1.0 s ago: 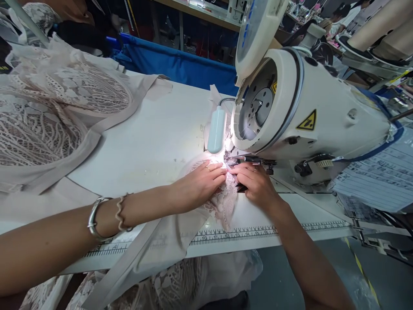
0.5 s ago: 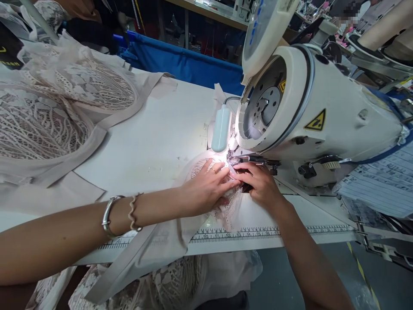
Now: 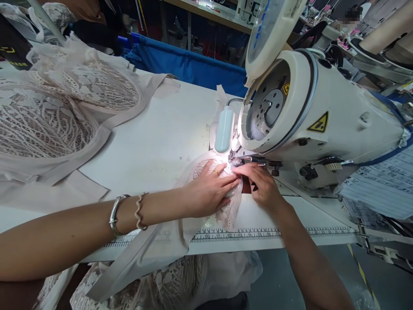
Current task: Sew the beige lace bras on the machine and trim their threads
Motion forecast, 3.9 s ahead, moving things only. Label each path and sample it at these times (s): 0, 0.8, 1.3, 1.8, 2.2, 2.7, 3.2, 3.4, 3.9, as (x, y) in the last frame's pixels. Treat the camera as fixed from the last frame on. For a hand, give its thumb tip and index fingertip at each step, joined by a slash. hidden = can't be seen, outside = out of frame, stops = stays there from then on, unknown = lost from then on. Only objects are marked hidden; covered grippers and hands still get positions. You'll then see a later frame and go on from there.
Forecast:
beige lace bra: (213, 196) (212, 193) (204, 176) (204, 175) (204, 170) (204, 165) (203, 162) (202, 158) (201, 154)
orange and black thread snips: (254, 187) hidden hidden (249, 191) (247, 195) (246, 194) (246, 194) (247, 194) (252, 194)
left hand: (230, 198)/(239, 182) (227, 191)/(232, 181) (221, 169)/(221, 175) unknown
right hand: (253, 177)/(234, 172) (252, 177)/(236, 180) (250, 177)/(229, 174) (245, 176)/(229, 175) (240, 177)/(230, 181) (241, 177)/(230, 179) (239, 177)/(232, 182) (240, 176)/(232, 179) (242, 177)/(235, 183)

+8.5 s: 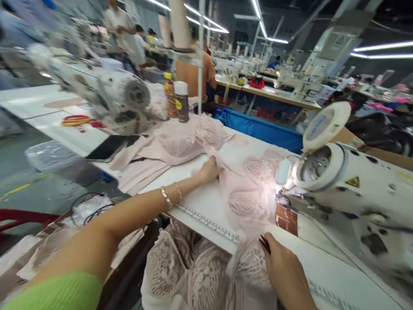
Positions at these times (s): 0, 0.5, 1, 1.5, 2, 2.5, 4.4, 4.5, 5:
beige lace bra: (248, 226) (293, 252) (279, 239) (281, 243) (279, 239) (278, 239) (273, 227) (273, 230) (273, 226)
orange and black thread snips: (265, 244) (312, 245) (290, 212) (283, 218) (278, 216) (276, 216) (290, 240) (293, 235) (284, 227)
left hand: (223, 169)/(220, 158) (275, 247)/(284, 236) (271, 215)/(281, 216) (272, 226)/(276, 212) (273, 227)/(272, 212) (273, 226)/(274, 207) (270, 216)/(270, 220) (272, 217)/(271, 220) (273, 221)/(269, 218)
right hand: (263, 244)/(260, 250) (310, 250)/(321, 263) (283, 209)/(287, 217) (284, 218)/(281, 216) (288, 217)/(276, 203) (288, 219)/(276, 204) (288, 227)/(290, 240) (292, 230)/(286, 219) (291, 230)/(277, 205)

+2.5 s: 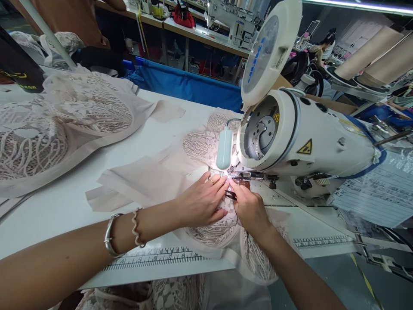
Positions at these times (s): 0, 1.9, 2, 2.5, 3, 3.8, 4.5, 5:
beige lace bra: (236, 224) (228, 216) (229, 216) (229, 210) (231, 203) (233, 197) (234, 200) (233, 197)
orange and black thread snips: (231, 195) (246, 217) (248, 207) (240, 199) (241, 197) (244, 193) (249, 206) (247, 200)
left hand: (228, 210)/(227, 186) (224, 203)/(224, 204) (225, 203)/(225, 203) (227, 209)/(223, 202) (228, 213)/(227, 191) (230, 211)/(225, 190) (230, 211)/(225, 193) (228, 204)/(225, 187)
right hand: (242, 194)/(229, 180) (243, 205)/(247, 216) (247, 202)/(240, 193) (246, 200)/(231, 180) (245, 195)/(229, 182) (241, 192)/(239, 186) (258, 203)/(234, 192) (254, 197)/(232, 186)

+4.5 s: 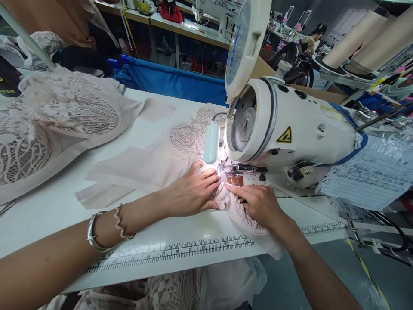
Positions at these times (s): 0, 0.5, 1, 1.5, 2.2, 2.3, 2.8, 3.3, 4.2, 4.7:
beige lace bra: (189, 137) (189, 137) (189, 137) (172, 124) (100, 92) (100, 88) hidden hidden hidden hidden
orange and black thread snips: (242, 200) (241, 194) (239, 185) (222, 234) (179, 147) (180, 148) (196, 218) outside outside outside
left hand: (222, 205)/(218, 188) (220, 199)/(218, 182) (216, 181)/(216, 176) (169, 92)/(177, 108) (24, 35)/(105, 50) (13, 31)/(95, 40) outside/(119, 216) outside outside outside
right hand: (251, 197)/(227, 187) (248, 191)/(226, 181) (239, 183)/(229, 174) (222, 220)/(211, 224) (184, 132)/(183, 139) (185, 134)/(183, 143) (190, 217)/(180, 227) outside outside outside

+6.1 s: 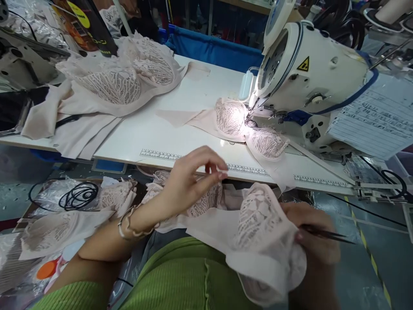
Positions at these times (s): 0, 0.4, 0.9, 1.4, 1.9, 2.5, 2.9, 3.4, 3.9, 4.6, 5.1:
beige lace bra: (258, 232) (225, 210) (225, 206) (223, 203) (222, 203) (237, 210) (243, 206) (249, 207) (244, 207) (245, 206) (241, 205)
orange and black thread snips: (319, 232) (250, 215) (272, 214) (266, 203) (266, 203) (266, 202) (272, 201) (271, 203) (285, 192) (254, 192) (271, 195)
left hand: (229, 178)/(230, 176) (231, 206)/(232, 202) (212, 192)/(208, 191) (204, 185)/(202, 186) (205, 188)/(199, 189) (239, 201)/(230, 210) (239, 200)/(230, 207) (245, 205)/(241, 193) (251, 195)/(246, 202) (249, 195)/(246, 202) (248, 192)/(246, 197)
right hand: (285, 228)/(279, 239) (237, 203)/(233, 210) (257, 213)/(256, 221) (254, 195)/(257, 199) (265, 199)/(269, 208) (245, 203)/(252, 200) (256, 193)/(259, 200) (254, 197)/(261, 196) (276, 186)/(262, 197) (253, 189)/(251, 193) (271, 191)/(257, 195)

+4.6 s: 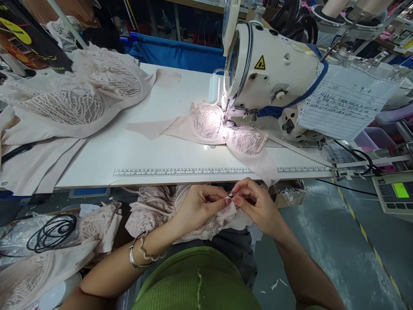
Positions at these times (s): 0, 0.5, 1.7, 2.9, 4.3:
beige lace bra: (218, 220) (215, 219) (166, 230) (177, 196) (177, 196)
orange and black thread snips: (236, 195) (253, 196) hidden (246, 135) (235, 139)
right hand: (233, 193)/(235, 196) (251, 193)/(241, 197) (225, 207)/(231, 215) (245, 134)/(238, 131) (239, 136)/(230, 132)

